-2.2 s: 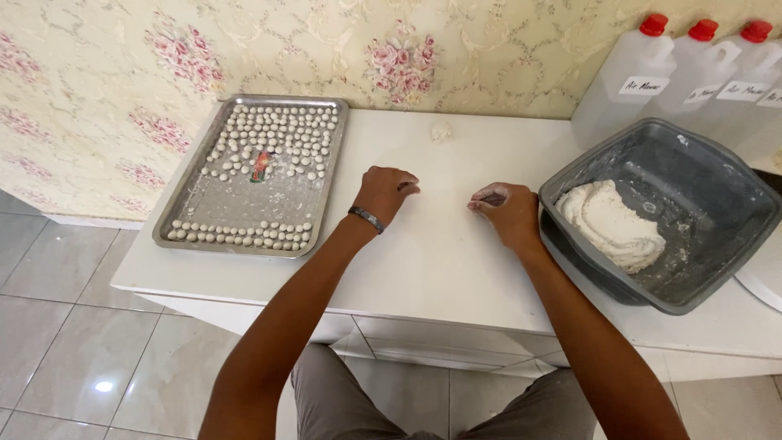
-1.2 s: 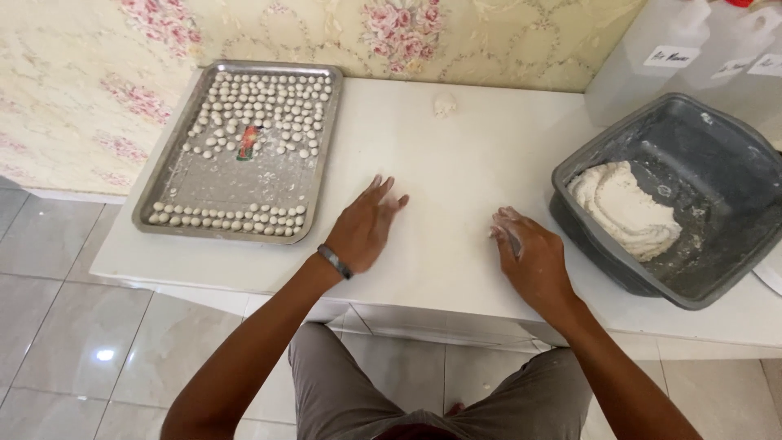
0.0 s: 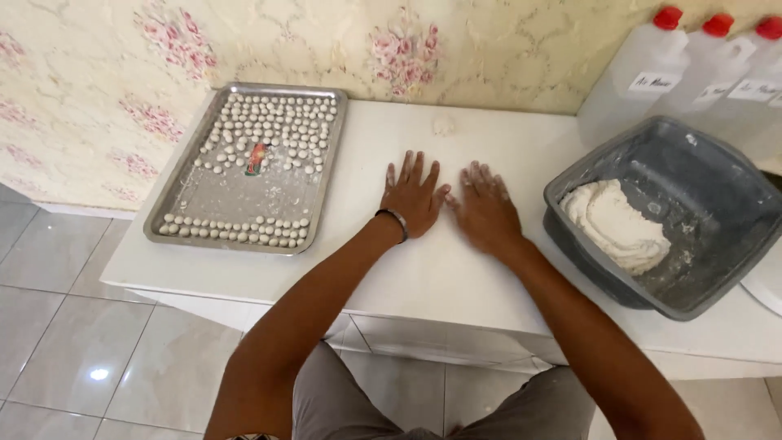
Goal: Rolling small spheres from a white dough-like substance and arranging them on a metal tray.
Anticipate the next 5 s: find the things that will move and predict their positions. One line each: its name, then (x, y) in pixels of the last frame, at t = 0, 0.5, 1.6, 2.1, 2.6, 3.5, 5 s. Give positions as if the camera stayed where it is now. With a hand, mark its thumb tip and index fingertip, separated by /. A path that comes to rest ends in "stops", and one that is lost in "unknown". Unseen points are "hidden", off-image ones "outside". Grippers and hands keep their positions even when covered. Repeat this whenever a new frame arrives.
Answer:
left hand: (448, 189)/(437, 166) (448, 216)/(448, 185) (425, 198)/(429, 167) (439, 216)/(446, 187) (425, 194)/(423, 167) (314, 220)/(330, 210) (227, 205)/(236, 206)
right hand: (449, 200)/(465, 173) (438, 224)/(449, 189) (464, 200)/(483, 167) (442, 224)/(452, 187) (463, 204)/(479, 171) (425, 229)/(427, 226) (262, 201)/(246, 202)

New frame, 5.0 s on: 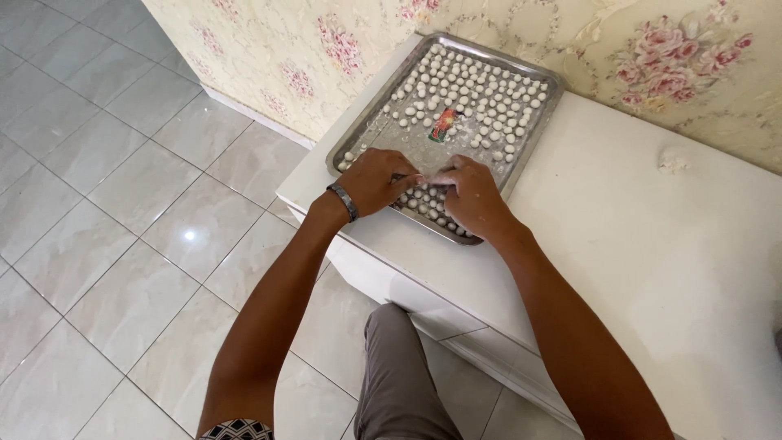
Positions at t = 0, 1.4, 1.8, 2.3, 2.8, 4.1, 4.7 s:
small lump of white dough: (673, 160) (700, 163) stops
small white dough ball: hidden hidden (662, 174) (654, 222) hidden hidden hidden
small white dough ball: hidden hidden (704, 191) (701, 234) hidden hidden hidden
left hand: (418, 179)/(420, 182) (672, 164)/(672, 160) (658, 178)/(668, 169) (653, 231)/(659, 215) (601, 252)/(612, 240) (660, 259)/(662, 216) (638, 260)/(634, 218)
right hand: (449, 187)/(430, 181) (710, 176)/(712, 173) (704, 201)/(702, 189) (703, 237)/(708, 225) (717, 312)/(706, 296) (648, 284)/(660, 256) (674, 269)/(716, 244)

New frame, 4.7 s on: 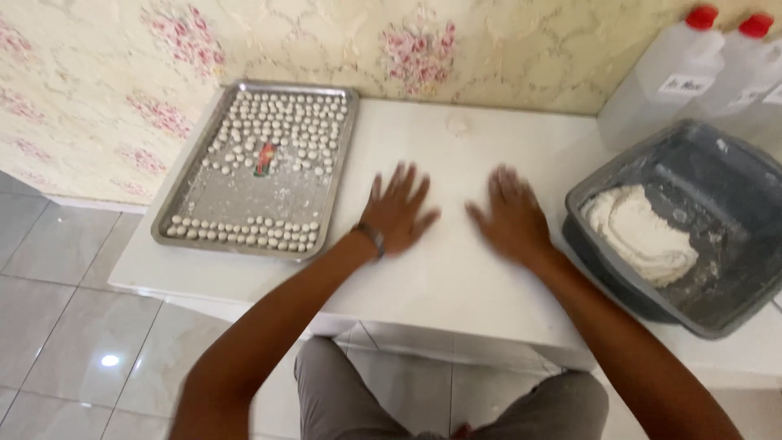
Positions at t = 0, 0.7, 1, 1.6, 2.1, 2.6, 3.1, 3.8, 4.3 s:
left hand: (436, 212)/(428, 180) (447, 224)/(444, 189) (453, 225)/(450, 192) (464, 200)/(462, 173) (437, 190)/(433, 166) (460, 190)/(461, 163) (450, 187)/(446, 160) (402, 248)/(422, 221) (292, 214)/(303, 200)
right hand: (468, 208)/(492, 177) (470, 223)/(486, 188) (461, 234)/(476, 195) (460, 209)/(467, 181) (482, 202)/(502, 171) (461, 196)/(468, 173) (480, 189)/(498, 163) (529, 263)/(517, 234) (446, 226)/(446, 216)

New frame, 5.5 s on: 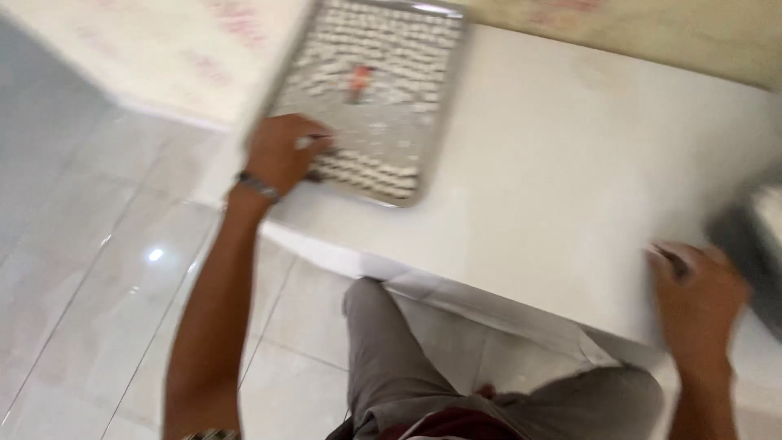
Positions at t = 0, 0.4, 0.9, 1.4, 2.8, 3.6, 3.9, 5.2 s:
small lump of white dough: (592, 74) (592, 74) (592, 74) (592, 74) hidden (609, 71) stops
small white dough ball: hidden hidden hidden hidden hidden hidden (593, 62) (552, 133)
small white dough ball: hidden hidden hidden hidden hidden hidden (606, 79) (629, 156)
left hand: (332, 141)/(327, 135) (322, 143)/(323, 137) (320, 148)/(323, 144) (315, 148)/(315, 136) (603, 72)/(591, 74) (582, 66)/(584, 61) (593, 64)/(588, 54) (545, 139)/(553, 135)
right hand: (652, 253)/(654, 246) (399, 163)/(399, 156) (341, 147)/(330, 145) (349, 148)/(325, 141) (600, 86)/(612, 84) (608, 85)/(625, 75) (603, 85)/(614, 75) (636, 160)/(628, 155)

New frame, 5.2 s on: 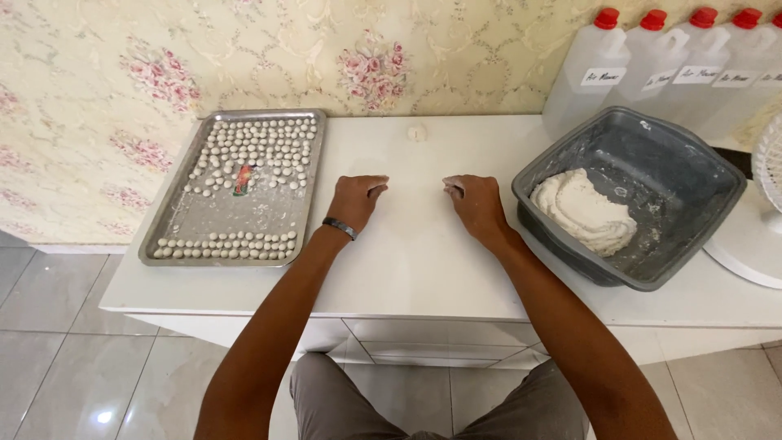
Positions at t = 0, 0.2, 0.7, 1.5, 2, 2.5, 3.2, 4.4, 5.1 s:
left hand: (383, 187)/(389, 183) (383, 191)/(392, 182) (386, 192)/(394, 184) (417, 195)/(409, 177) (414, 211)/(414, 188) (393, 211)/(391, 182) (407, 201)/(403, 175) (407, 212)/(406, 185) (401, 246)/(400, 217)
right hand: (450, 186)/(446, 184) (450, 190)/(445, 184) (447, 194)/(443, 191) (414, 207)/(432, 183) (406, 234)/(416, 196) (433, 219)/(453, 182) (427, 203)/(452, 173) (446, 212)/(456, 180) (441, 244)/(451, 218)

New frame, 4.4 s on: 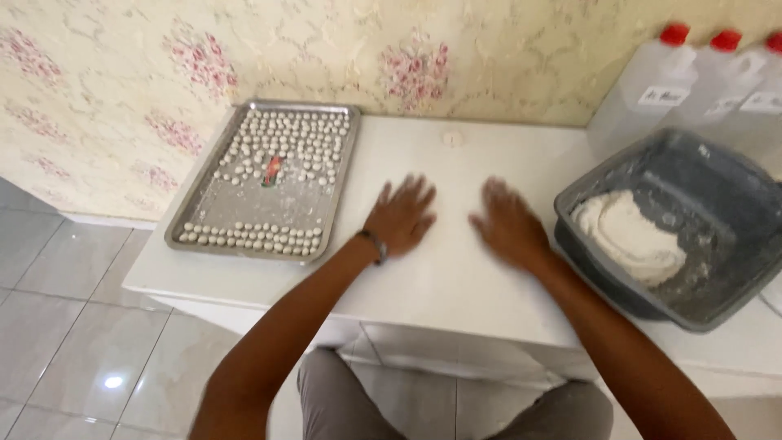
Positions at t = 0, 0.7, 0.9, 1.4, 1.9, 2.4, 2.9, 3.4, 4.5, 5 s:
left hand: (434, 217)/(435, 188) (426, 252)/(427, 221) (379, 274)/(399, 248) (292, 226)/(296, 215) (215, 213)/(216, 207) (208, 208)/(213, 215) (197, 205)/(206, 219) (193, 202)/(204, 215) (206, 196)/(210, 206) (409, 154)/(405, 147)
right hand: (475, 220)/(488, 188) (468, 254)/(481, 227) (517, 282)/(502, 253) (409, 239)/(411, 228) (224, 210)/(226, 204) (221, 208)/(231, 212) (222, 203)/(238, 216) (208, 200)/(233, 220) (321, 155)/(332, 158) (456, 154)/(471, 142)

